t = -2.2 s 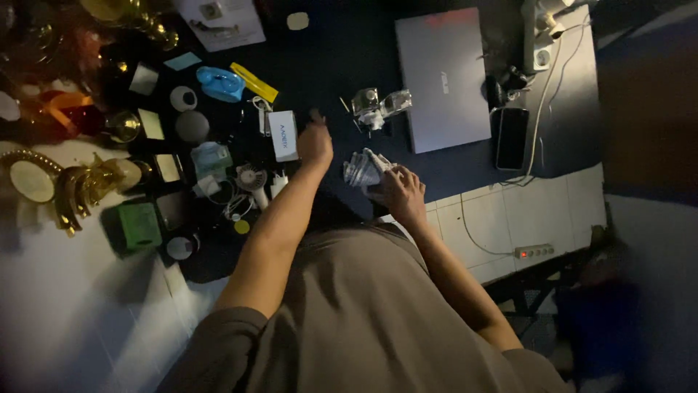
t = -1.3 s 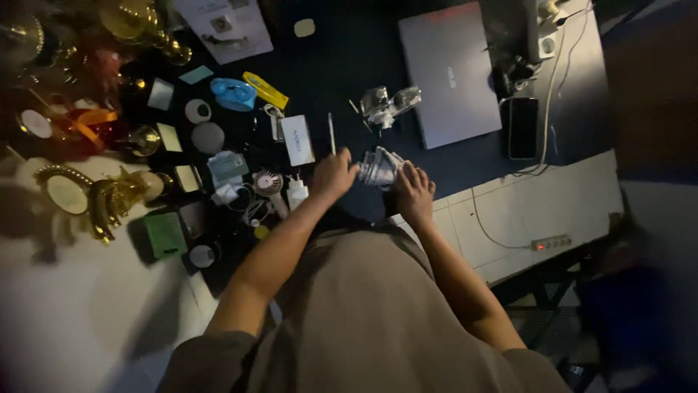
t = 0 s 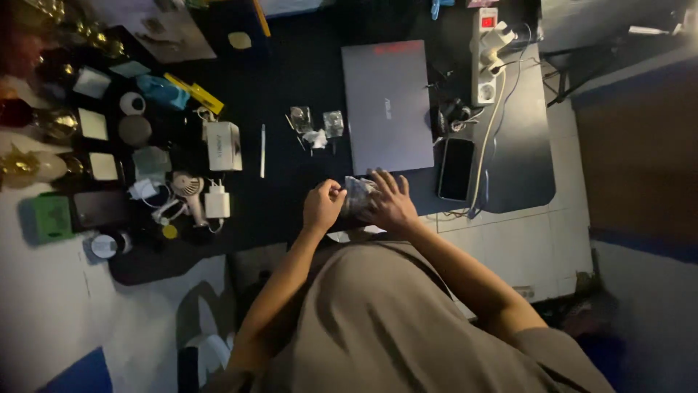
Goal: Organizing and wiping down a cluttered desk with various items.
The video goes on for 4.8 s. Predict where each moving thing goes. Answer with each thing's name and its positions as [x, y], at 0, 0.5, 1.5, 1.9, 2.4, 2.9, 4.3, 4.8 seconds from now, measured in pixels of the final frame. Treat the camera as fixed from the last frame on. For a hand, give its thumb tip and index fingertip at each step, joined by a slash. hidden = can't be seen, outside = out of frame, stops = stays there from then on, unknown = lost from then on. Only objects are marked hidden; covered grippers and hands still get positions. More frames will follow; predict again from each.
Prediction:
clear glass perfume bottle: [300, 119] [300, 119] [300, 119] [300, 119] [300, 119] [300, 119] [307, 101] [309, 20]
clear glass perfume bottle: [334, 123] [334, 123] [334, 123] [334, 123] [334, 123] [334, 123] [335, 108] [320, 7]
left hand: [346, 191]/[339, 189] [333, 198]/[327, 196] [337, 207]/[324, 196] [340, 221]/[331, 211] [336, 223]/[328, 212] [300, 210]/[293, 197] [301, 107]/[301, 88] [302, 31]/[297, 18]
right hand: [364, 215]/[371, 193] [374, 210]/[372, 185] [376, 205]/[375, 187] [374, 201]/[372, 184] [375, 200]/[372, 183] [357, 160]/[367, 139] [336, 107]/[333, 95] [327, 18]/outside

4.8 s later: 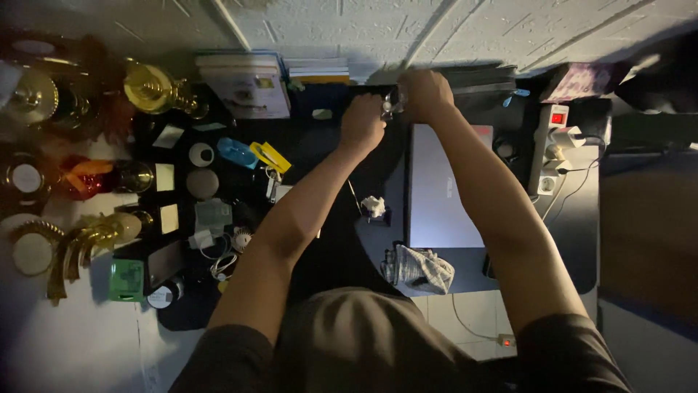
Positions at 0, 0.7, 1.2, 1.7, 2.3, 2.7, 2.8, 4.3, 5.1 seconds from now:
clear glass perfume bottle: [386, 108] [383, 107] [382, 108] [381, 105] [371, 112] [374, 111] [375, 111] [381, 173] [379, 124]
left hand: [381, 120]/[378, 109] [379, 119]/[375, 108] [375, 118]/[374, 107] [380, 114]/[375, 103] [370, 160]/[357, 128] [357, 188]/[348, 166] [354, 186]/[346, 165] [369, 185]/[362, 176] [382, 145]/[365, 116]
right hand: [407, 111]/[406, 93] [412, 87]/[410, 84] [407, 85]/[402, 80] [402, 97]/[397, 82] [373, 147]/[390, 141] [367, 111]/[387, 104] [378, 108]/[388, 99] [392, 182]/[395, 165] [375, 124]/[372, 115]

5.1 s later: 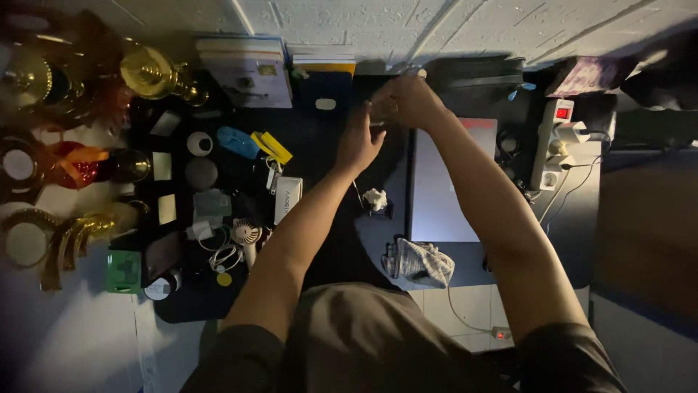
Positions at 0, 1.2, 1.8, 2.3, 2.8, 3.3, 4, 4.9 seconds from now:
clear glass perfume bottle: [383, 110] [391, 84] [395, 81] [397, 79] [397, 75] [396, 71] [396, 71] [370, 72]
left hand: [384, 133]/[368, 102] [388, 102]/[375, 71] [392, 93]/[387, 70] [393, 90]/[387, 64] [395, 87]/[389, 59] [396, 84]/[384, 67] [394, 85]/[384, 57] [368, 89]/[356, 53]
right hand: [379, 110]/[376, 100] [412, 86]/[407, 68] [418, 90]/[410, 69] [423, 85]/[412, 66] [425, 77]/[416, 59] [426, 74]/[419, 56] [424, 77]/[417, 51] [390, 71]/[388, 60]

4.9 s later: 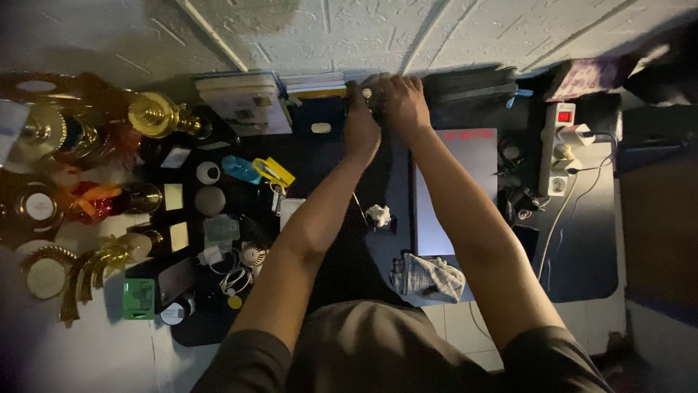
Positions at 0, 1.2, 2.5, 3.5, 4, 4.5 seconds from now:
black zippered pouch: [470, 91] [470, 91] [456, 93] [434, 95] [425, 94] [415, 102]
left hand: [366, 113]/[352, 81] [393, 135]/[361, 111] [391, 156]/[363, 131] [374, 186]/[355, 166] [372, 187]/[353, 168] [322, 209]/[304, 194]
right hand: [385, 95]/[382, 85] [383, 99]/[377, 86] [441, 104]/[447, 71] [449, 97]/[448, 77] [434, 99]/[430, 74] [369, 158]/[365, 136]

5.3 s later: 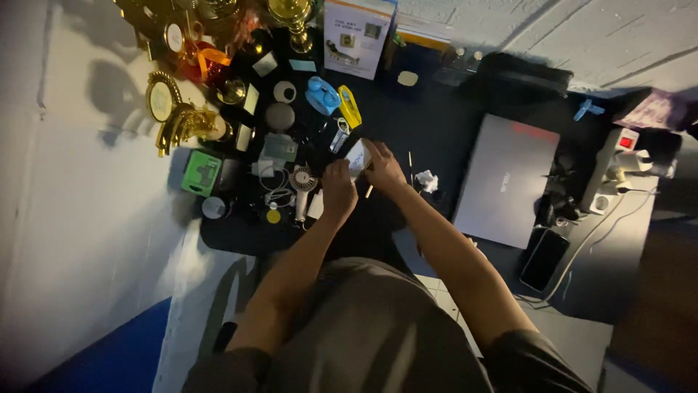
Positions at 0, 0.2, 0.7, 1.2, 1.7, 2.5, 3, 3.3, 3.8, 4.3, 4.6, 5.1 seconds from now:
small white cardboard box: [357, 158] [370, 163] [390, 195] [384, 165] [374, 163] [369, 183] [331, 184] [312, 186] [308, 181] [342, 176] [396, 181] [459, 189]
small dark jar with white lid: [215, 207] [215, 207] [215, 207] [215, 207] [215, 207] [215, 207] [215, 207] [227, 205] [226, 212] [280, 223] [348, 209] [409, 216]
left hand: [349, 177]/[346, 160] [355, 180]/[356, 160] [374, 195]/[374, 173] [378, 181]/[355, 165] [362, 165]/[362, 146] [344, 177]/[356, 179] [250, 215]/[242, 215] [246, 211]/[208, 202] [242, 211]/[206, 205] [294, 227]/[265, 213] [357, 221]/[343, 194] [407, 231]/[415, 201]
right hand: [365, 171]/[363, 139] [381, 174]/[381, 141] [398, 209]/[397, 180] [383, 185]/[399, 162] [376, 199]/[390, 168] [377, 173]/[373, 167] [340, 177]/[340, 162] [322, 179]/[319, 163] [318, 176]/[314, 166] [358, 170]/[345, 168] [417, 182]/[404, 172] [483, 195]/[466, 186]

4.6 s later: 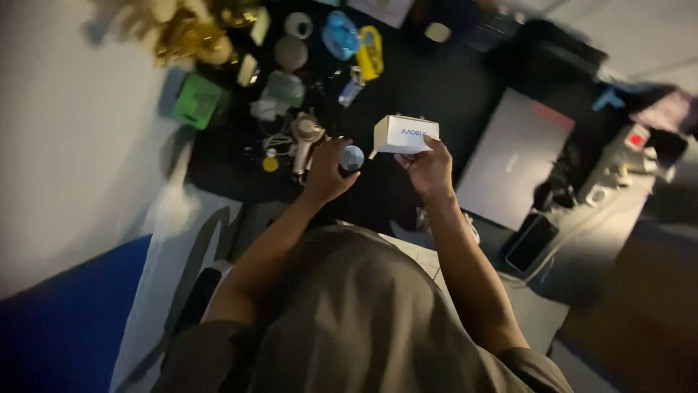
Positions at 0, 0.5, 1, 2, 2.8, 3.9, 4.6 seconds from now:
small white cardboard box: [407, 135] [468, 154] [449, 140] [310, 147] [177, 143] [209, 158] [187, 146]
small dark jar with white lid: [350, 159] [415, 178] [414, 174] hidden hidden hidden [351, 138]
left hand: [357, 173]/[348, 141] [404, 193]/[419, 163] [408, 191]/[416, 156] [330, 187]/[289, 160] [186, 157]/[156, 153] [206, 163]/[172, 136] [191, 166]/[161, 149]
right hand: [430, 138]/[416, 127] [492, 162]/[475, 153] [472, 145]/[454, 139] [322, 126]/[313, 128] [202, 120]/[198, 113] [202, 144]/[194, 127] [207, 146]/[191, 115]

